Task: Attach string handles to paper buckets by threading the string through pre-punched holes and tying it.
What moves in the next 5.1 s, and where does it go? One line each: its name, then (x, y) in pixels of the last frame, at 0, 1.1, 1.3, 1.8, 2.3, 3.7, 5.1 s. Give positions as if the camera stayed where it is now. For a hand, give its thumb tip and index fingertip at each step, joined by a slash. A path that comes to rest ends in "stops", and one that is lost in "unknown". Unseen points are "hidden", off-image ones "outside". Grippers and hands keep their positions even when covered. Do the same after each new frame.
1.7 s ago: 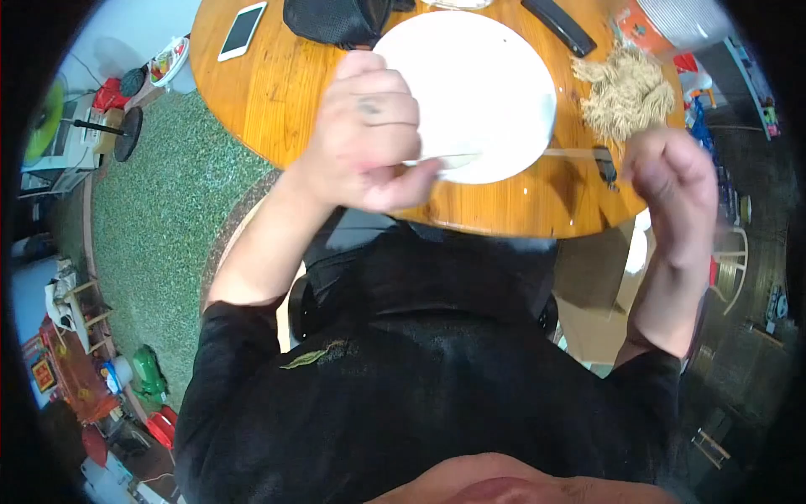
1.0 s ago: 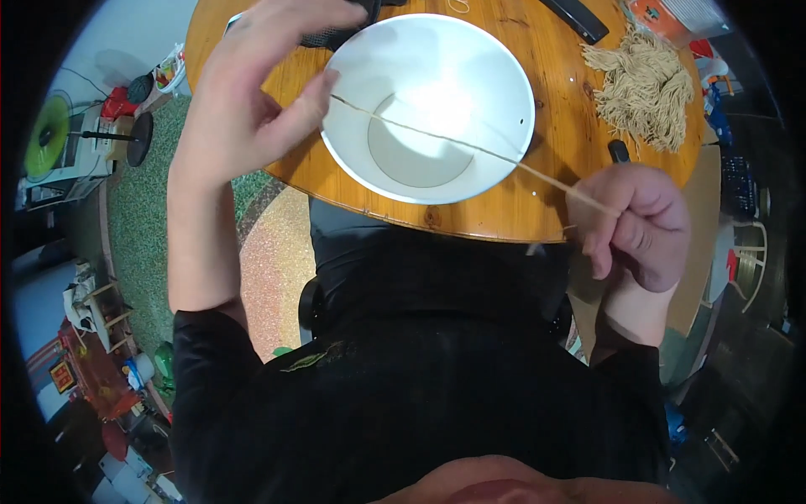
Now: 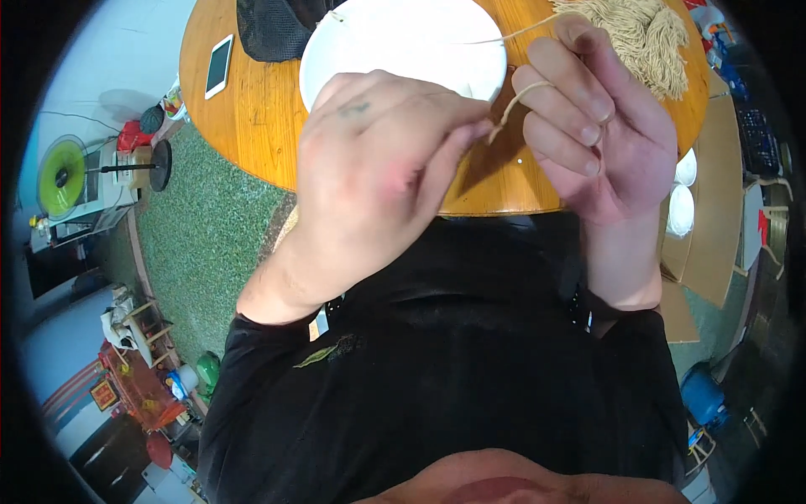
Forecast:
orange Halloween paper bucket: (403, 57) (403, 57) (403, 57) (403, 57) (426, 87) (431, 91) (467, 98)
beige twine string: (523, 30) (553, 73) (549, 88) (534, 110) (529, 103) (530, 101) (553, 107)
left hand: (467, 131)/(473, 115) (492, 158)/(519, 146) (481, 179)/(516, 174) (463, 176)/(486, 165) (468, 112)/(492, 97) (475, 118)/(487, 107) (506, 96)/(509, 97)
right hand: (608, 41)/(586, 42) (519, 200)/(532, 126) (538, 195)/(534, 185) (526, 176)/(530, 169) (517, 135)/(522, 132) (513, 134)/(520, 129) (577, 176)/(613, 164)

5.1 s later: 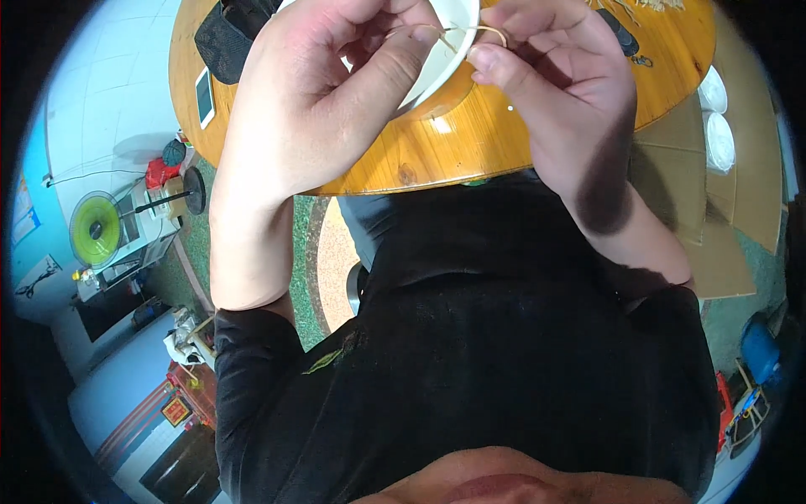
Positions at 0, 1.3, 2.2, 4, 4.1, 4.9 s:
orange Halloween paper bucket: (409, 57) (420, 59) (433, 69) (419, 82) (417, 85) (427, 155)
beige twine string: (472, 28) (459, 23) (483, 22) (480, 81) (481, 86) (496, 63)
left hand: (423, 39)/(426, 38) (450, 39)/(436, 43) (417, 75)/(427, 50) (428, 68)/(411, 72) (424, 68)/(407, 73) (459, 69)/outside
right hand: (532, 105)/(580, 74) (473, 56)/(492, 27) (481, 37)/(492, 11) (547, 90)/(526, 73) (544, 92)/(521, 76) (486, 70)/(463, 63)

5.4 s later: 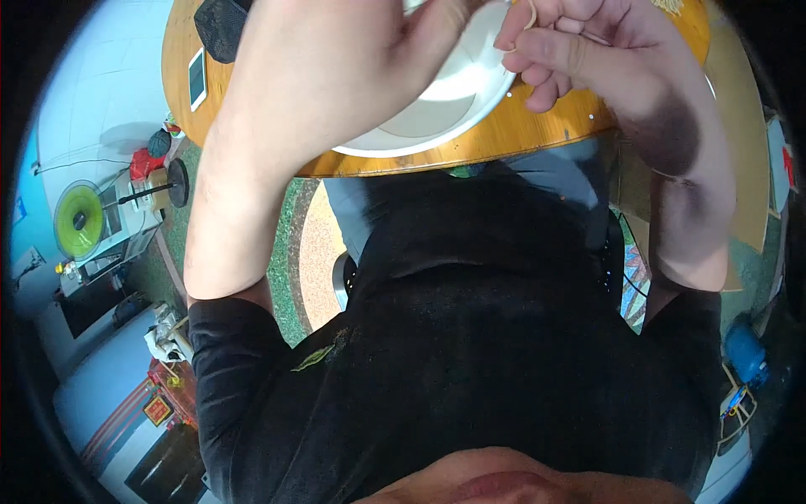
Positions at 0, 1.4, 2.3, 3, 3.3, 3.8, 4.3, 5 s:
orange Halloween paper bucket: (435, 86) (434, 78) (431, 64) (441, 71) (445, 74) (433, 61) (443, 30) (473, 48)
beige twine string: (530, 15) (541, 16) (538, 8) (531, 42) (515, 55) (522, 72) (565, 25) hidden
left hand: outside (515, 54)/(517, 51) (527, 37)/(520, 20) (531, 25)/(531, 19) (510, 29)/(527, 24) (491, 41)/(487, 35) (535, 97)/(527, 69) unknown
right hand: (522, 51)/(512, 55) (554, 57)/(543, 46) (551, 52)/(554, 24) (550, 37)/(554, 25) (550, 42)/(556, 26) (570, 74)/(575, 66) (593, 12)/(590, 3) (614, 99)/(495, 21)

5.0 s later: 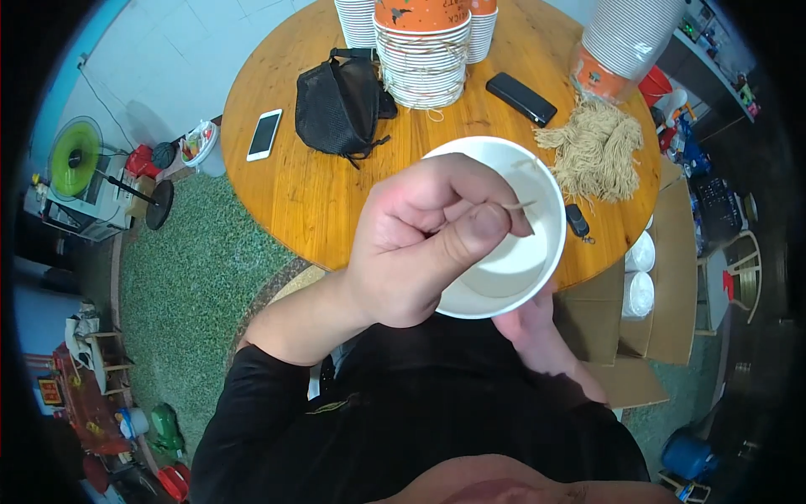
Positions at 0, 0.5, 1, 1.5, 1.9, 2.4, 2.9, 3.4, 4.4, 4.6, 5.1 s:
orange Halloween paper bucket: (491, 229) (536, 128) (150, 47) (328, 12) (396, 17) (410, 10) (410, 10) hidden hidden hidden hidden
beige twine string: (520, 204) (442, 176) hidden hidden hidden hidden hidden hidden hidden hidden hidden
orange Halloween paper bucket: hidden hidden hidden hidden hidden hidden hidden (489, 167) (432, 207) (423, 211) (423, 197)
left hand: (497, 217)/(511, 216) (425, 230)/(436, 206) (423, 229)/(414, 198) (420, 227)/(412, 200) (417, 224)/(407, 198) (421, 222)/(414, 195) (413, 224)/(403, 199) (465, 245)/(436, 176) (398, 239)/(389, 217) (398, 232)/(384, 214) (427, 272)/(418, 247)
right hand: (566, 276)/(511, 216) (599, 171)/(568, 133) outside outside outside outside unknown

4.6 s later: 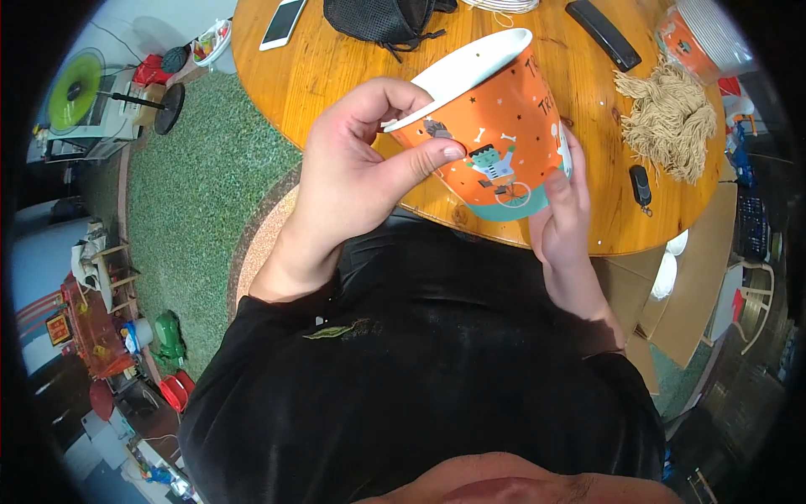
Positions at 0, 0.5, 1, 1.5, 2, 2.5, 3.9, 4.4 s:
orange Halloween paper bucket: (481, 126) (484, 109) (487, 71) (490, 72) (490, 93) (490, 93) (520, 140) (512, 143)
beige twine string: hidden hidden hidden hidden (621, 164) (595, 187) stops
left hand: (456, 151)/(439, 122) (482, 208)/(479, 175) (506, 153)/(517, 125) (499, 203)/(508, 174) (508, 232)/(521, 214) (499, 204)/(504, 193) (549, 172)/(546, 152) (550, 175)/(549, 149)
right hand: (550, 167)/(551, 122) (498, 191)/(523, 125) (668, 136)/(666, 127) (664, 148)/(661, 137) (628, 165)/(631, 156) (539, 214)/(546, 199) (544, 179)/(533, 161) (548, 174)/(535, 155)

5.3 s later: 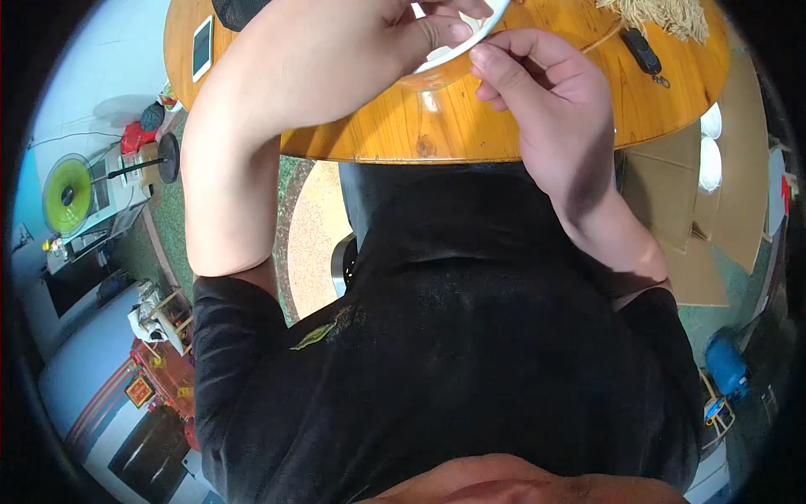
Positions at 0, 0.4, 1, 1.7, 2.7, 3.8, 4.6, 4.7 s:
orange Halloween paper bucket: (441, 38) (444, 33) (435, 29) (423, 32) (433, 43) (451, 48) (439, 24) (446, 22)
beige twine string: (592, 47) (613, 59) (605, 53) (545, 62) (504, 23) (498, 43) (498, 56) (507, 54)
left hand: (460, 33)/(477, 21) (482, 51)/(492, 48) (448, 17)/(465, 13) (464, 56)/(459, 41) (478, 63)/(462, 21) (485, 50)/(479, 23) (501, 64)/(503, 43) (507, 82)/(517, 50)
right hand: (482, 58)/(473, 53) (489, 61)/(484, 61) (480, 78)/(476, 74) (543, 70)/(540, 58) (557, 8)/outside (519, 63)/(506, 48) (536, 60)/(503, 46) (542, 61)/(506, 46)

